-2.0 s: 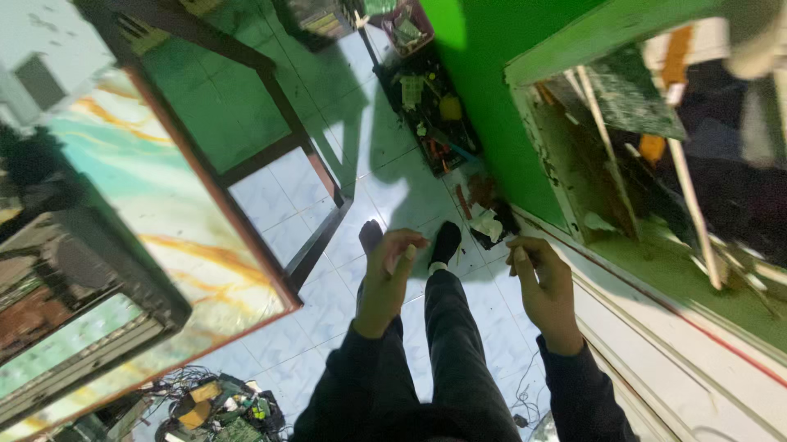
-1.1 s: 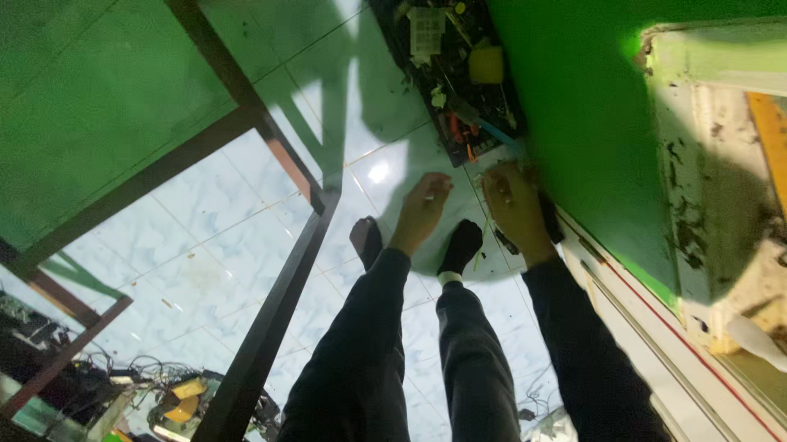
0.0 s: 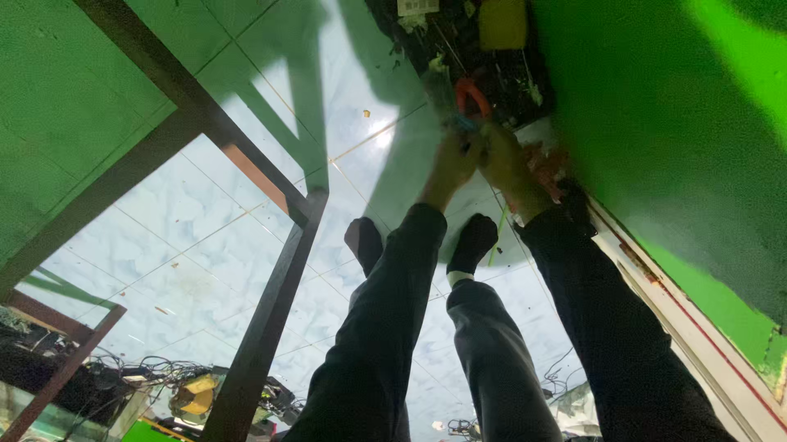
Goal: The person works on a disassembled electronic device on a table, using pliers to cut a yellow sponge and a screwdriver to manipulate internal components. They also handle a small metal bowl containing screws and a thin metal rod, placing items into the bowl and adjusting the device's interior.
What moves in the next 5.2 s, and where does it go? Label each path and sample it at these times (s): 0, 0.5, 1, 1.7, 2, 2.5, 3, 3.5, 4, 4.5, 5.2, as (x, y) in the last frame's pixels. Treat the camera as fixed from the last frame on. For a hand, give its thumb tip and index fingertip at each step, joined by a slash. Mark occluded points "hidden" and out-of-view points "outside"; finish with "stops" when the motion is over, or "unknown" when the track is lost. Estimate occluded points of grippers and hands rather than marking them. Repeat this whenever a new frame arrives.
yellow sponge: (502, 23) (486, 34) (456, 114) (441, 134) (454, 136) (458, 178) (507, 317) outside outside hidden hidden
blue-handled brush: (457, 118) (438, 102) (436, 115) (412, 129) (430, 134) (434, 176) (477, 269) outside outside hidden hidden
red-handled pliers: (469, 90) (469, 90) (469, 90) (463, 101) (472, 117) (491, 168) (558, 311) outside outside hidden hidden
long orange-and-black screwdriver: hidden (476, 135) (474, 118) (471, 97) (477, 114) (492, 192) (555, 335) outside outside hidden hidden
left hand: (482, 138)/(480, 139) (442, 113)/(442, 115) (465, 125)/(450, 117) (436, 132)/(422, 128) (447, 134)/(451, 132) (437, 169)/(451, 160) (470, 263)/(482, 250) (509, 413)/(524, 398) outside unknown
right hand: (478, 131)/(478, 130) (499, 54)/(517, 19) (490, 109)/(493, 109) (461, 110)/(474, 109) (465, 129)/(467, 129) (482, 178)/(479, 181) (543, 325)/(540, 333) outside outside unknown

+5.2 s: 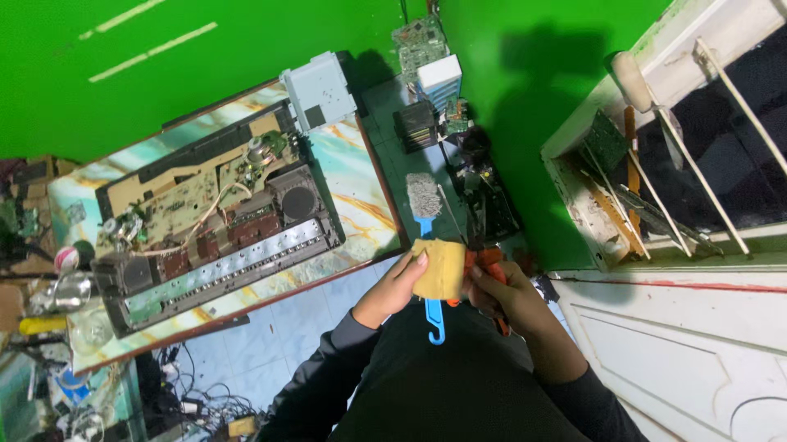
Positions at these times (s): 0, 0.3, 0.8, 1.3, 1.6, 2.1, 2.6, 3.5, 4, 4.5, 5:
yellow sponge: (439, 269) (448, 301) (417, 323) (318, 338) (300, 300) (319, 220) (350, 190) (356, 189) (354, 195) (347, 185) (344, 188)
blue-handled brush: (429, 255) (434, 287) (411, 322) (298, 332) (280, 300) (305, 224) (338, 197) (343, 198) (343, 196) (335, 190) (333, 193)
red-handled pliers: (480, 258) (487, 277) (438, 305) (330, 306) (320, 276) (335, 194) (363, 179) (366, 184) stops
long orange-and-black screwdriver: (481, 277) (490, 300) (454, 334) (349, 333) (335, 302) (356, 217) (380, 199) (381, 207) (372, 208) stops
left hand: (424, 254)/(444, 245) (429, 294)/(444, 272) (392, 322)/(416, 303) (295, 338)/(314, 316) (283, 303)/(297, 284) (302, 215)/(318, 206) (335, 182)/(345, 179) (345, 184)/(349, 182) (349, 192)/(340, 190) (356, 189)/(342, 183) (351, 196)/(334, 186)
right hand: (473, 269)/(474, 291) (485, 293)/(506, 322) (439, 317)/(466, 345) (337, 326)/(336, 340) (320, 296)/(314, 293) (346, 196)/(348, 216) (364, 183)/(368, 195) (371, 199)/(369, 207) (361, 207)/(368, 195) (359, 200)/(363, 191) (361, 190)/(374, 184)

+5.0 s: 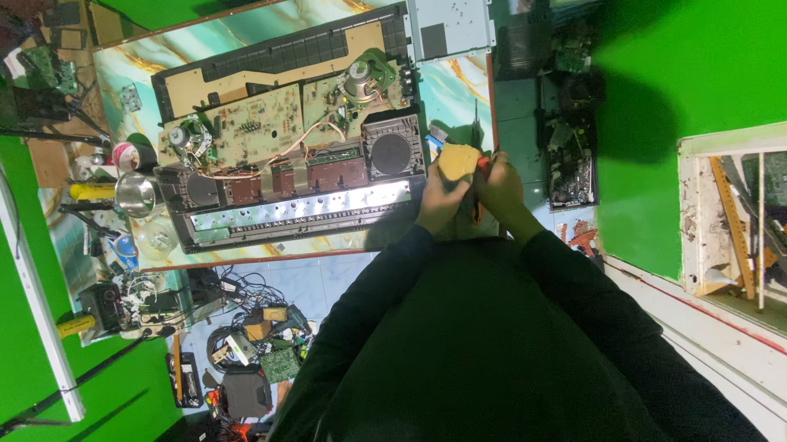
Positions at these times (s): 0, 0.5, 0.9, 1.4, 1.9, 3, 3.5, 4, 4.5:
yellow sponge: (457, 162) (455, 163) (455, 163) (454, 163) (467, 140) (440, 97) stops
red-handled pliers: (481, 162) (474, 164) (470, 167) (466, 170) (462, 174) (459, 160) (462, 162) stops
left hand: (467, 178)/(445, 155) (467, 181)/(442, 155) (464, 179)/(442, 155) (468, 185)/(440, 158) (452, 190)/(447, 175) (452, 196)/(452, 171) (450, 190)/(452, 167) (456, 187)/(450, 165) (450, 190)/(445, 171)
right hand: (476, 168)/(492, 162) (463, 176)/(476, 165) (461, 173)/(475, 156) (472, 164)/(468, 161) (476, 144)/(485, 128) (470, 192)/(477, 164) (470, 198)/(478, 179) (474, 192)/(474, 166) (473, 199)/(480, 160)

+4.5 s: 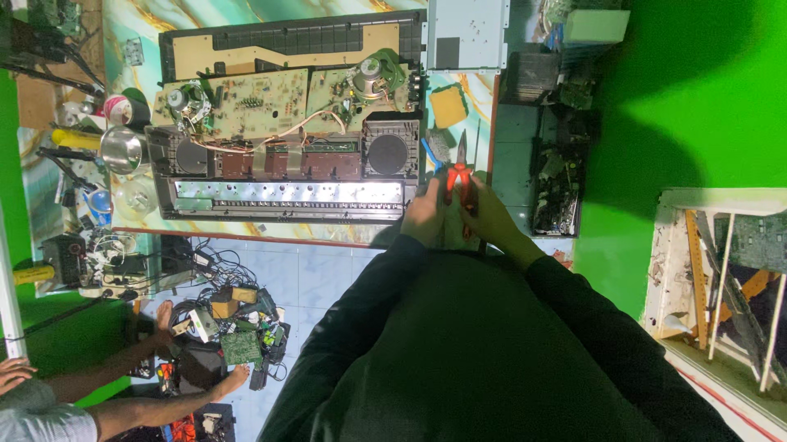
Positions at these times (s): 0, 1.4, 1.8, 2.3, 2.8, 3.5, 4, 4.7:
long orange-and-black screwdriver: (470, 190) (479, 214) (452, 211) (389, 223) (301, 253) (305, 198) (257, 185) (202, 212)
left hand: (439, 200)/(438, 181) (459, 193)/(454, 179) (428, 195)/(432, 195) (357, 223)/(360, 224) (226, 265)/(243, 261) (199, 241)/(206, 243) (154, 205)/(170, 226) (162, 199)/(173, 195)
right hand: (461, 212)/(473, 176) (472, 218)/(472, 209) (485, 204)/(473, 206) (437, 216)/(421, 201) (308, 246)/(302, 247) (284, 203)/(282, 203) (240, 188)/(238, 190) (182, 209)/(183, 204)

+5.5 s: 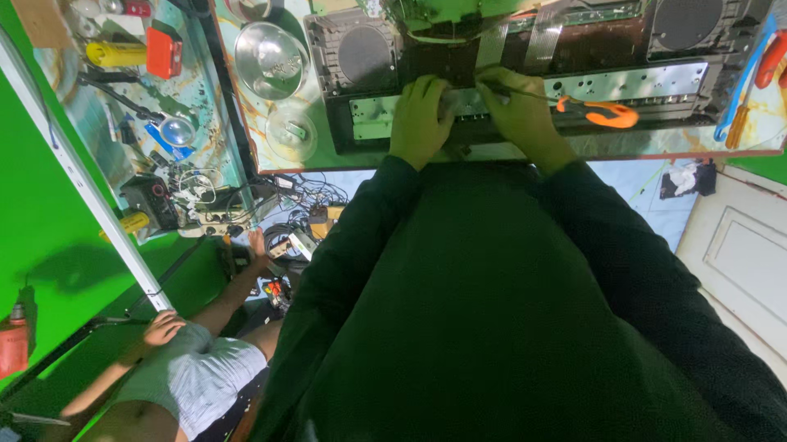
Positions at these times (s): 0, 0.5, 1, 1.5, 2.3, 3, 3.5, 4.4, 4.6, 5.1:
long orange-and-black screwdriver: (556, 103) (552, 107) (533, 106) (490, 94) (482, 103) (476, 110) (493, 88) (483, 84) (483, 91) (493, 85)
left hand: (447, 112)/(444, 86) (451, 105)/(451, 83) (447, 108)/(451, 82) (459, 94)/(467, 54) (468, 105)/(485, 79) (472, 130)/(475, 114) (483, 103)/(486, 83) (479, 84)/(478, 76) (473, 93)/(470, 91) (487, 98)/(485, 80)
right hand: (479, 87)/(478, 76) (480, 87)/(477, 75) (473, 85)/(472, 78) (471, 87)/(464, 77) (477, 122)/(491, 78) (493, 142)/(473, 114) (510, 98)/(511, 69) (489, 90)/(477, 70) (488, 103)/(478, 72) (498, 89)/(498, 76)

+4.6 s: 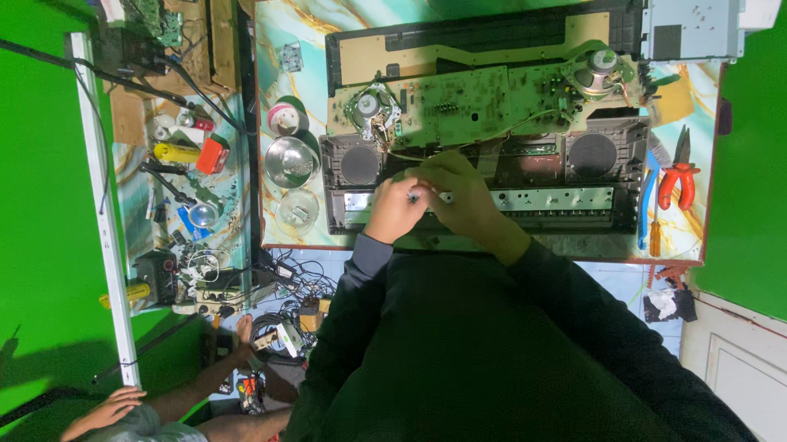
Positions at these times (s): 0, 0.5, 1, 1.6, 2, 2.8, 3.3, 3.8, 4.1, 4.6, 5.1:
left hand: (424, 191)/(422, 190) (430, 193)/(430, 182) (433, 193)/(433, 183) (430, 188)/(424, 171) (429, 191)/(432, 176) (430, 189)/(435, 174) (436, 197)/(438, 176) (427, 191)/(425, 172) (429, 197)/(425, 180) (429, 199)/(429, 188) (433, 198)/(435, 177)
right hand: (424, 192)/(413, 170) (428, 182)/(424, 173) (429, 186)/(421, 173) (435, 181)/(435, 163) (430, 185)/(421, 165) (432, 181)/(421, 166) (433, 192)/(421, 184) (431, 190)/(424, 167) (423, 200)/(416, 186) (429, 211)/(426, 185) (432, 200)/(428, 174)

